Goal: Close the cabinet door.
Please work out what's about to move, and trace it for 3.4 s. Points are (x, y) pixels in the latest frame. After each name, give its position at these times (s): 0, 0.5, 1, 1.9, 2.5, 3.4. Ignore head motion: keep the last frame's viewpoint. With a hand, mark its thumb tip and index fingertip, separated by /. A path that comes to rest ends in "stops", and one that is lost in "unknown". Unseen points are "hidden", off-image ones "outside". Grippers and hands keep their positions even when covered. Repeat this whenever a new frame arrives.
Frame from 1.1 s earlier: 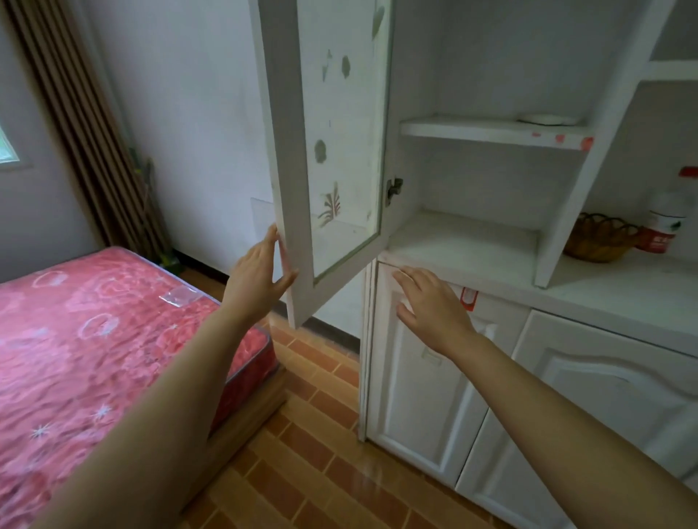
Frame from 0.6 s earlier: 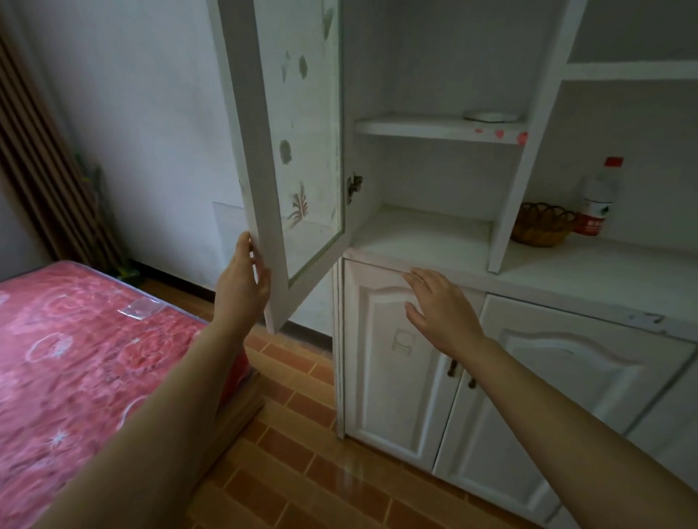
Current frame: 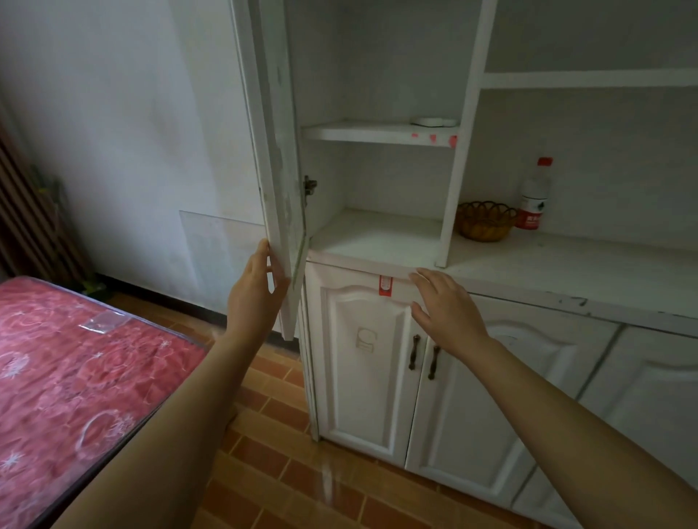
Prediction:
white glass-paned cabinet door: (275, 158) (336, 156) (365, 153) (380, 141) stops
left hand: (291, 277)/(269, 241) (354, 274)/(340, 230) (404, 262)/(386, 204) (427, 245)/(421, 193) (419, 237)/(410, 184) (410, 227)/(411, 181)
right hand: (414, 303)/(412, 274) (476, 305)/(474, 275) (486, 290)/(484, 262) (456, 207)/(456, 170) (445, 200)/(446, 163) (449, 197)/(448, 165)

